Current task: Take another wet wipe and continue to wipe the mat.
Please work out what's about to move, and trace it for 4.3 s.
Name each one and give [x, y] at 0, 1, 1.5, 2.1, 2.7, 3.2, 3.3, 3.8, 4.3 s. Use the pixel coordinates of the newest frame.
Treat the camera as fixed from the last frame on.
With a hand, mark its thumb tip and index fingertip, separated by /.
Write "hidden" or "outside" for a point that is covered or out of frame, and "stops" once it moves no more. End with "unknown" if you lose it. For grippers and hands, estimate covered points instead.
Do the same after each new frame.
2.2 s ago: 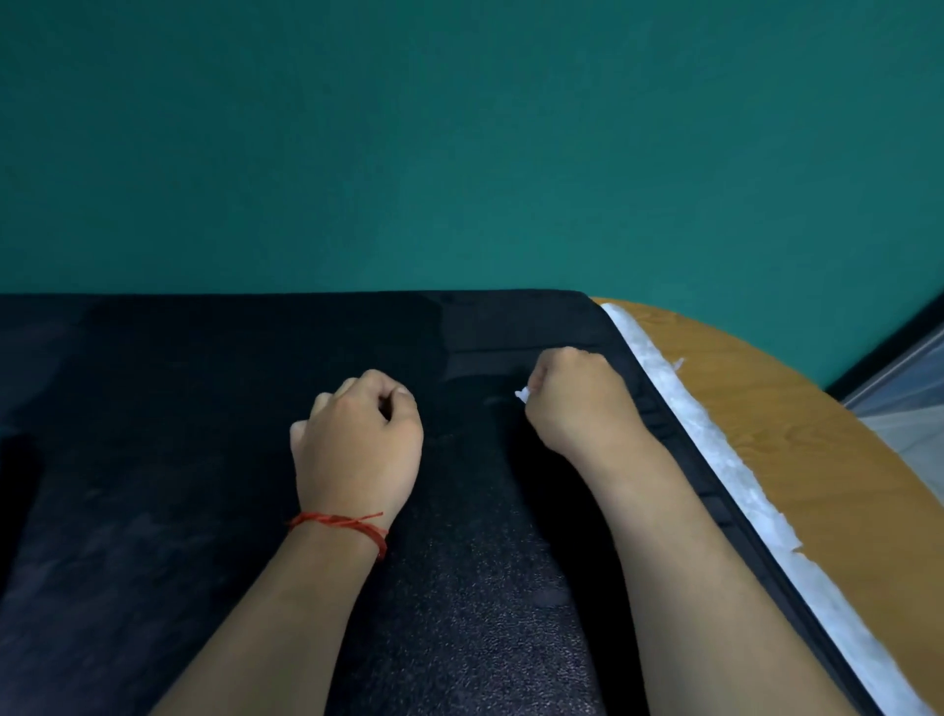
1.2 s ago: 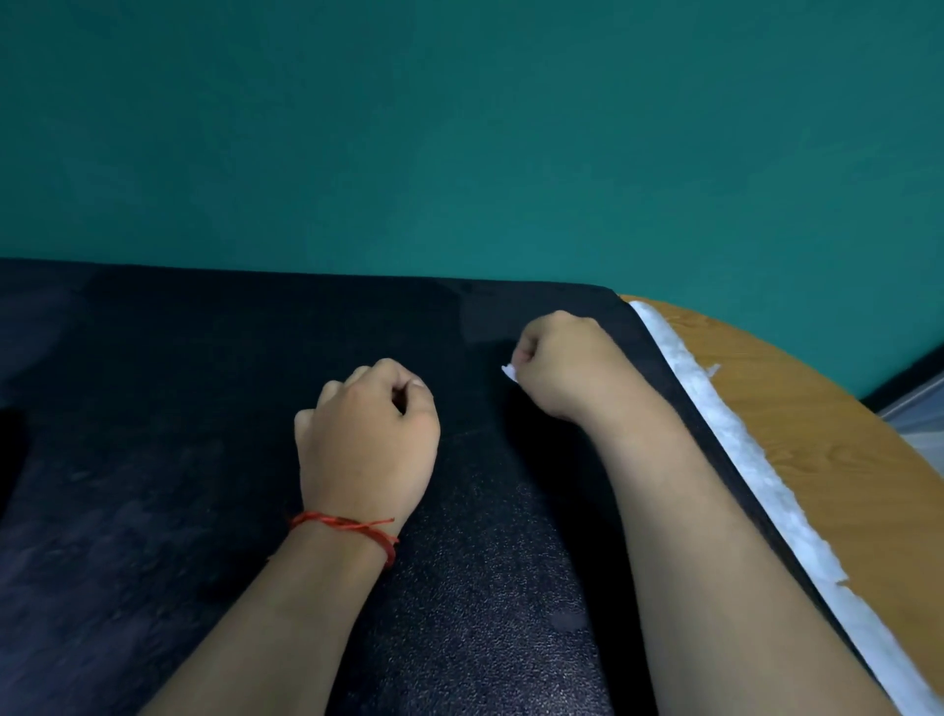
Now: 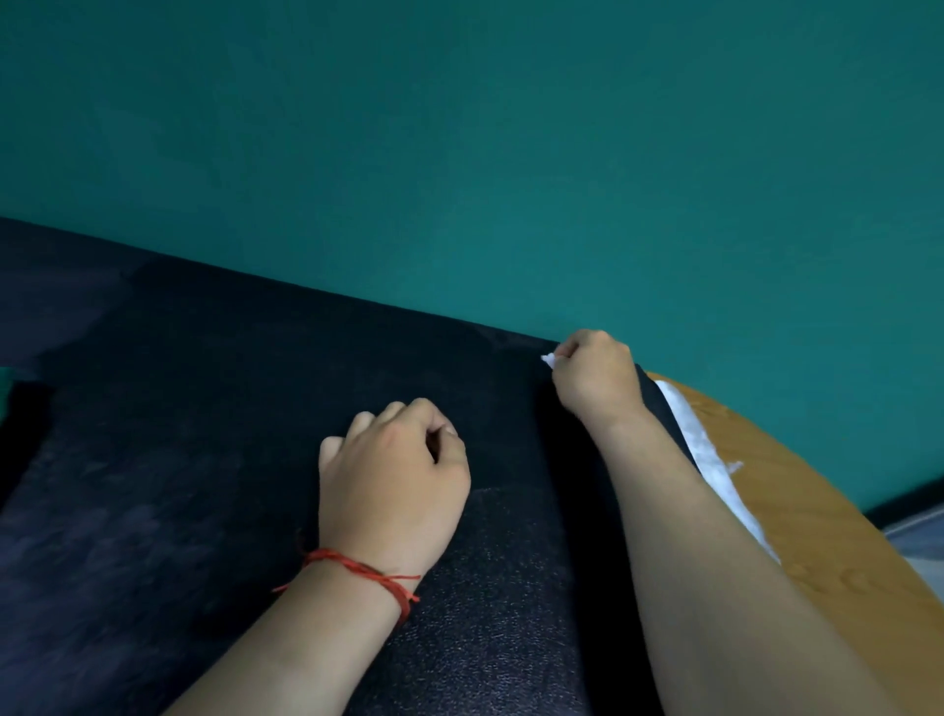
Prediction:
crumpled white wet wipe: [550, 359] [626, 364] [503, 345] [642, 388] [615, 404] [591, 401] [577, 419] [655, 435] [670, 464]
right hand: [559, 355]/[559, 366] [636, 361]/[633, 368] [516, 343]/[507, 348] [666, 400]/[646, 398] [624, 406]/[614, 405] [601, 407]/[587, 401] [588, 423]/[576, 417] [673, 443]/[651, 430] [668, 458]/[671, 471]

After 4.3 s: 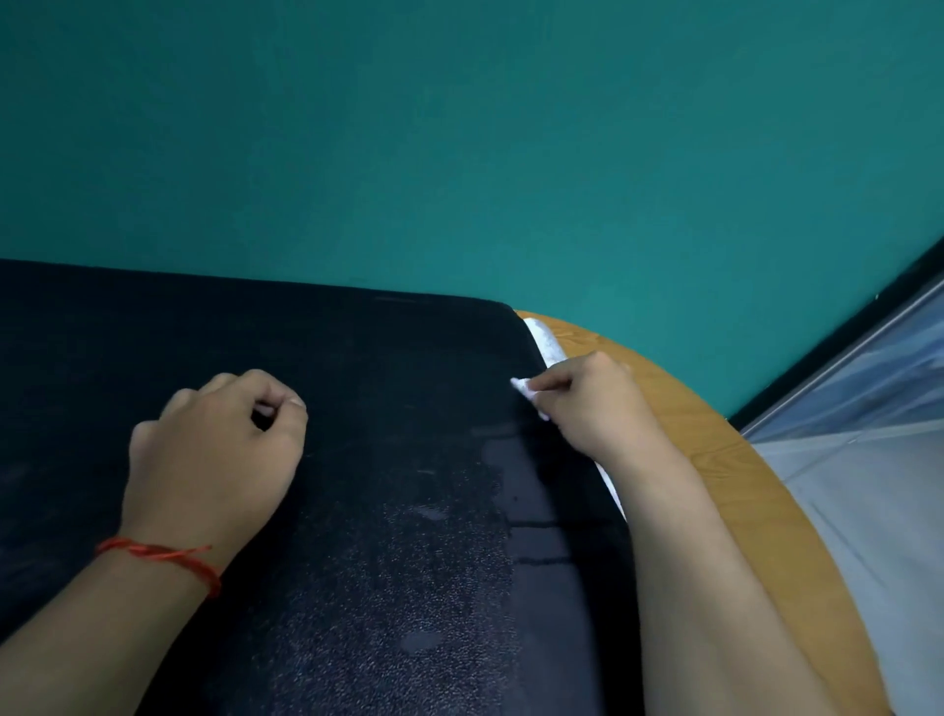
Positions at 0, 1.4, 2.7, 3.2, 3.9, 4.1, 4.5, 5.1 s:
crumpled white wet wipe: [527, 390] [482, 515] [522, 525] [587, 525] [597, 516] [566, 501] outside [598, 576]
left hand: [282, 387]/[298, 410] [418, 480]/[428, 427] [405, 476]/[424, 429] stops
right hand: [524, 385]/[529, 396] [482, 516]/[480, 511] [543, 518]/[523, 519] [614, 523]/[584, 529] [628, 520]/[599, 519] [591, 509]/[563, 501] outside [620, 584]/[597, 574]

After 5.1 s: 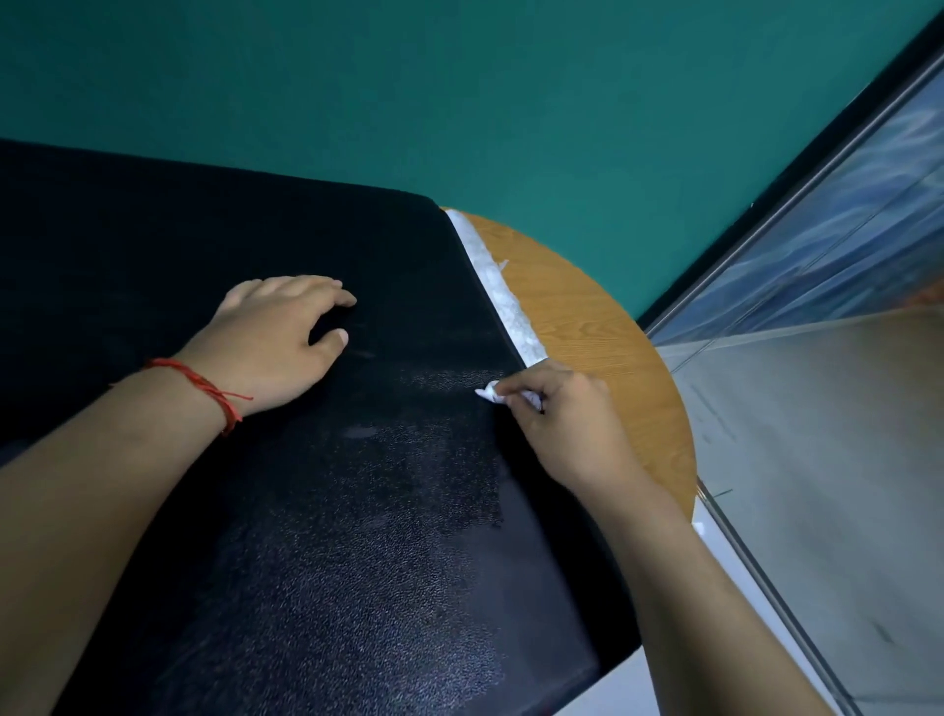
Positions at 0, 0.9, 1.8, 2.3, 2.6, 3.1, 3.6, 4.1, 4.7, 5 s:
crumpled white wet wipe: [499, 394] [532, 423] [387, 598] [567, 498] [554, 562] [491, 609] [570, 611] [479, 709] [503, 687] [587, 559]
right hand: [514, 399]/[497, 392] [555, 428]/[530, 425] [415, 609]/[388, 598] [583, 512]/[570, 500] [569, 585]/[554, 570] [510, 628]/[498, 616] [583, 631]/[571, 623] outside [526, 712]/[513, 706] [603, 579]/[586, 565]

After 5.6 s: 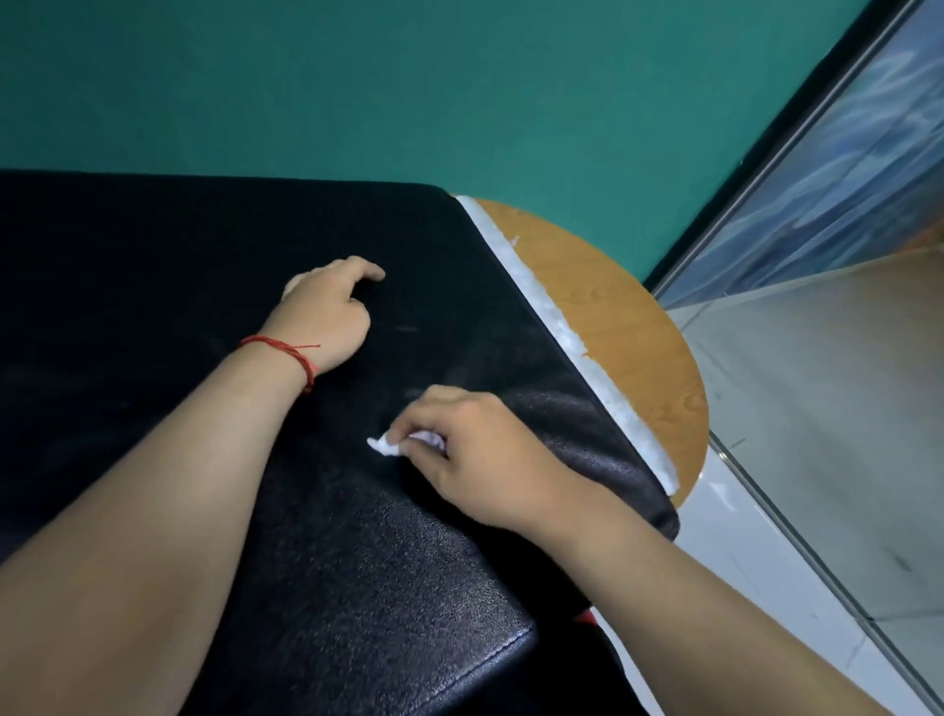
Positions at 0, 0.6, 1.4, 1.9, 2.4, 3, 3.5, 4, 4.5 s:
crumpled white wet wipe: [392, 444] [384, 305] [381, 303] [395, 499] [400, 622] [585, 429] [716, 305] [654, 294] [670, 307]
pink and teal wet wipes pack: hidden hidden hidden outside outside [403, 372] [614, 321] [612, 296] [617, 311]
left hand: [342, 304]/[383, 271] [331, 309]/[370, 260] [333, 304]/[359, 262] [303, 334]/[328, 308] outside [401, 426]/[393, 369] [631, 355]/[627, 320] [626, 345]/[618, 313] [572, 358]/[563, 320]
right hand: [411, 444]/[397, 444] [405, 308]/[388, 310] [402, 307]/[379, 313] [409, 481]/[386, 489] [391, 518]/[381, 525] [519, 390]/[519, 381] [661, 293]/[667, 295] [633, 308]/[620, 296] [617, 311]/[614, 287]

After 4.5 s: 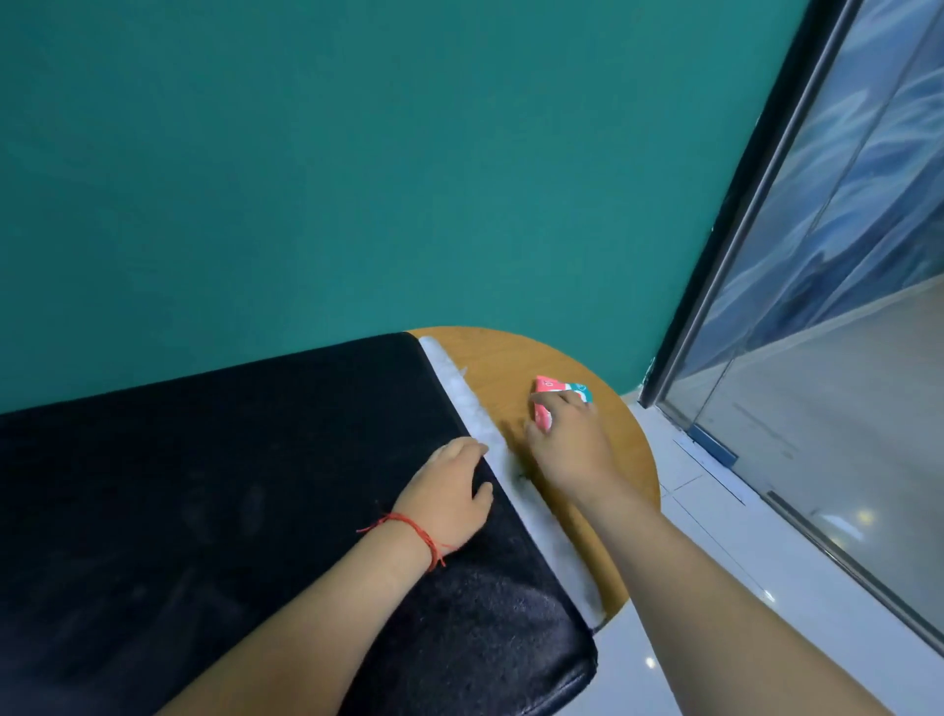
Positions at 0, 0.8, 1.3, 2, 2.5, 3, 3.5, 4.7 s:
black leather mat: [243, 524] [243, 524] [44, 614] outside outside outside outside outside
left hand: [486, 478]/[483, 441] outside outside unknown
right hand: [532, 425]/[533, 400] outside outside unknown

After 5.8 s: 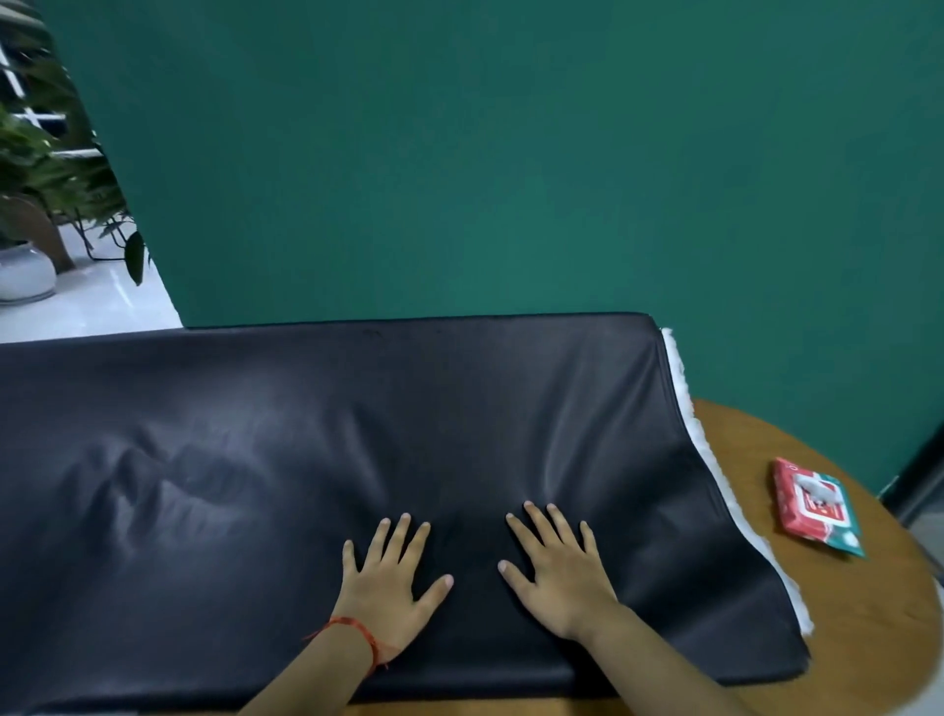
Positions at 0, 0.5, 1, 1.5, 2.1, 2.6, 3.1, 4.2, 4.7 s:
crumpled white wet wipe: [819, 490] [819, 490] [819, 490] [819, 490] [819, 490] [819, 490] [819, 490] [693, 420] [629, 381]
black leather mat: [361, 509] [364, 562] [385, 546] [412, 541] [417, 527] [436, 520] stops
left hand: [448, 575]/[424, 519] [457, 648]/[429, 570] [457, 619]/[429, 556] [462, 527]/[443, 491] [488, 495]/[467, 455] [504, 478]/[478, 442] [542, 486]/[549, 450] [599, 476]/[597, 456] [598, 472]/[593, 448]
right hand: [504, 559]/[514, 510] [522, 623]/[532, 559] [554, 542]/[565, 494] [576, 547]/[588, 530] [531, 423]/[540, 393] [539, 402]/[557, 386] [620, 454]/[622, 440] [693, 421]/[686, 416] [643, 386]/[634, 391]

